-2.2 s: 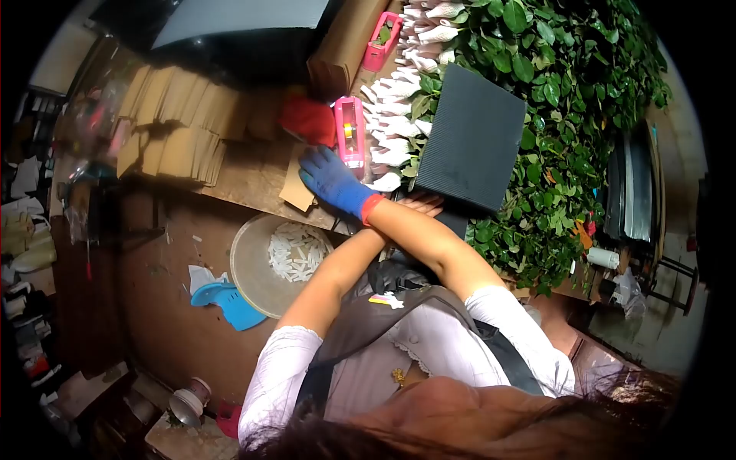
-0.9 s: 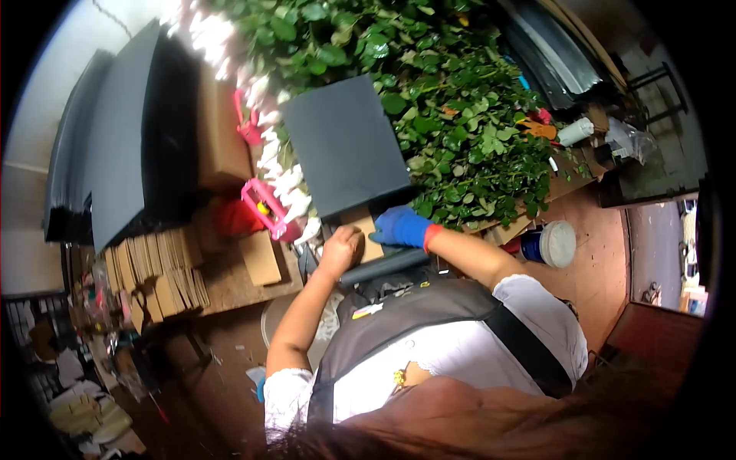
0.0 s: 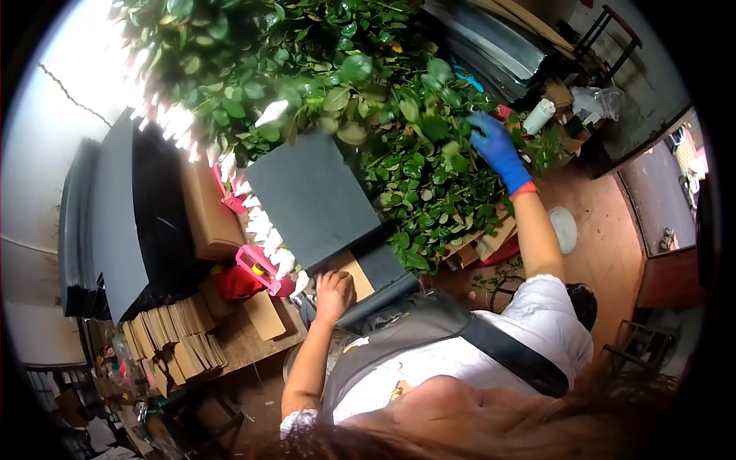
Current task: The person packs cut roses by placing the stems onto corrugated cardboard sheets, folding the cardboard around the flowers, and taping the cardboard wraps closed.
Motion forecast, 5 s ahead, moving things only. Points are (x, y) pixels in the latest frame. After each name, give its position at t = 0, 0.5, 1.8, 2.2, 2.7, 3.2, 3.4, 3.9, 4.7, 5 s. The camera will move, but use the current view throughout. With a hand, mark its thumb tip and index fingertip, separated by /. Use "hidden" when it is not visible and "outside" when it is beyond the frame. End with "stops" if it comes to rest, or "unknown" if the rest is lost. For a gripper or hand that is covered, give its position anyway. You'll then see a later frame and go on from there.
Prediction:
long-stemmed rose: (397, 106) (445, 246) (439, 250) hidden hidden hidden hidden hidden hidden hidden
long-stemmed rose: hidden hidden (411, 141) (427, 215) (431, 236) (424, 243) (426, 240) hidden hidden hidden
long-stemmed rose: hidden hidden hidden hidden hidden hidden hidden (363, 131) (382, 179) (433, 223)
left hand: (352, 287)/(349, 278) (359, 299)/(347, 271) (357, 302)/(359, 286) (360, 300)/(343, 268) (362, 298)/(358, 280) (362, 298)/(358, 281) (360, 297)/(356, 281) (357, 286)/(356, 281) (357, 285)/(355, 280) (356, 283)/(336, 263)
right hand: (470, 135)/(468, 121) (487, 239)/(486, 234) (452, 146)/(450, 130) (469, 213)/(457, 194) (445, 254)/(430, 218) (447, 257)/(427, 236) (414, 200)/(406, 183) (391, 127)/(375, 120) (415, 169)/(393, 166) (444, 225)/(431, 223)

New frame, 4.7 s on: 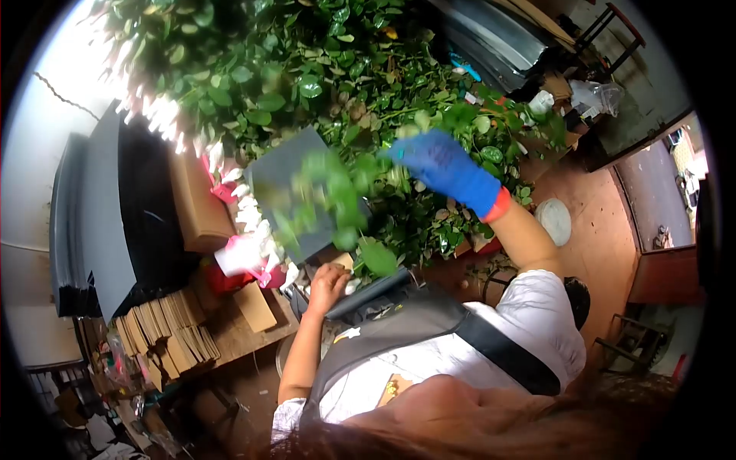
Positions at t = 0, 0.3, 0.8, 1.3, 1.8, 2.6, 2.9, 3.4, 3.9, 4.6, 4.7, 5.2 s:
long-stemmed rose: (374, 170) (426, 213) (426, 223) hidden hidden hidden hidden hidden hidden hidden hidden hidden
long-stemmed rose: hidden hidden hidden (368, 151) (356, 103) (381, 80) (412, 108) (445, 204) (430, 202) hidden hidden hidden
long-stemmed rose: hidden hidden hidden hidden hidden hidden hidden hidden (406, 110) (392, 70) (397, 161) (369, 245)
left hand: (348, 277)/(345, 272) (347, 275)/(326, 254) (347, 274)/(344, 257) (344, 268)/(345, 258) (343, 268)/(345, 258) (344, 268)/(339, 262) (344, 268)/(333, 257) (344, 269)/(321, 251) (343, 268)/(329, 251) (343, 266)/(329, 252) stops
right hand: (408, 160)/(385, 156) (437, 216)/(424, 213) (373, 178)/(369, 169) (370, 179)/(365, 167) (364, 101)/(352, 96) (429, 70)/(415, 57) (492, 121)/(480, 102) (454, 208)/(443, 203) (416, 119)/(414, 110) (484, 111)/(474, 89) (469, 153)/(455, 138) (356, 270)/(343, 245)

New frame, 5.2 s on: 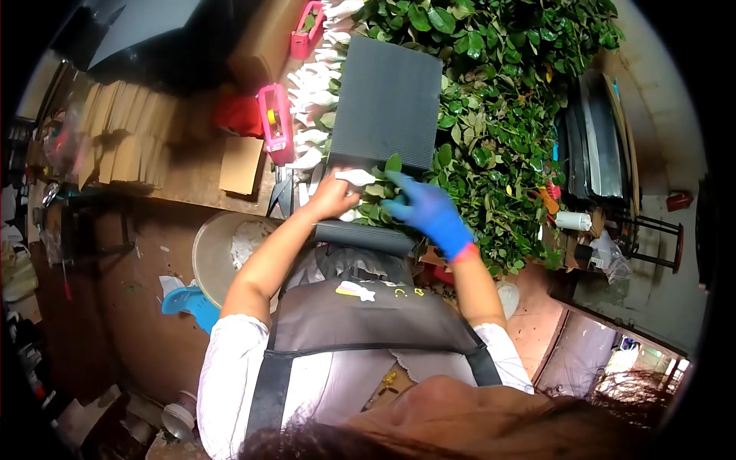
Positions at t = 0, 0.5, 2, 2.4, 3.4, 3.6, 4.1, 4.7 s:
long-stemmed rose: (454, 201) (441, 188) (433, 197) (434, 190) stops
bunch of white bud sleeves: hidden hidden hidden (307, 185) (309, 228) (310, 230) (218, 245) hidden
left hand: (357, 194)/(362, 177) (348, 170)/(343, 176) (340, 183)/(327, 183) (318, 185)/(310, 190) (336, 206)/(327, 218) (319, 198)/(322, 208) (307, 215)/(295, 201) (343, 213)/(339, 194)
right hand: (389, 208)/(393, 177) (372, 178)/(384, 180) (368, 195)/(379, 182) (366, 201)/(378, 181) (361, 219)/(364, 211) (359, 219)/(366, 213) (345, 213)/(353, 209) (356, 213)/(360, 205)

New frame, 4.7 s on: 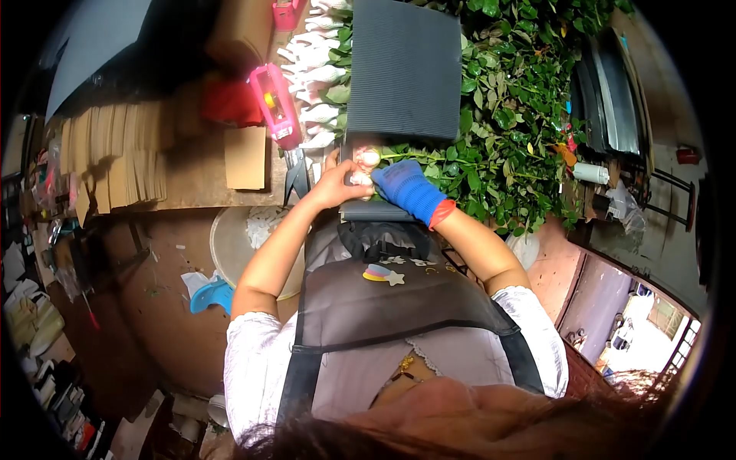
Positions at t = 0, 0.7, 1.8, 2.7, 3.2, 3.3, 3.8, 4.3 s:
black corrugated sheet: (405, 89) (405, 89) (405, 89) (405, 89) (405, 89) (405, 89) (401, 93) (386, 174)
left hand: (366, 191)/(358, 171) (367, 182)/(357, 161) (366, 172)/(351, 147) (368, 162)/(354, 152) (368, 163)/(356, 153) (366, 163)/(354, 153) (368, 160)/(353, 149) (337, 166)/(329, 162)
right hand: (380, 190)/(382, 180) (372, 170)/(378, 163) (374, 162)/(381, 157) (375, 153)/(385, 145) (373, 154)/(378, 150) (362, 155)/(371, 150) (470, 125)/(464, 110) (408, 193)/(405, 156)

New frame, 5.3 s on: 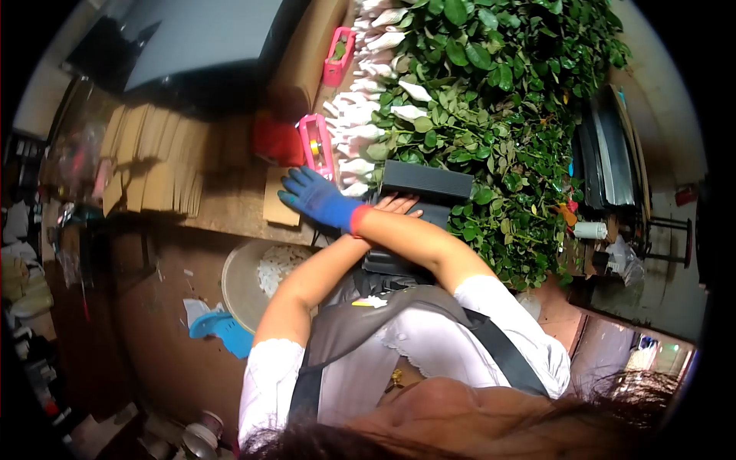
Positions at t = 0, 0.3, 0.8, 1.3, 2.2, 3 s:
black corrugated sheet: (421, 205) (426, 209) (430, 221) (422, 209) (426, 212) (426, 221)
small brown cardboard piece: (279, 199) (284, 195) (404, 223) (395, 223) stops
left hand: (406, 225)/(421, 209) (407, 232)/(422, 211) (408, 239)/(418, 216) (387, 233)/(395, 225) (402, 230)/(402, 226) (402, 231)/(402, 227)
right hand: (298, 200)/(284, 191) (303, 199)/(301, 196) (421, 225)/(422, 230) (411, 224)/(419, 224) (476, 121)/(477, 107) (493, 191)/(492, 179)

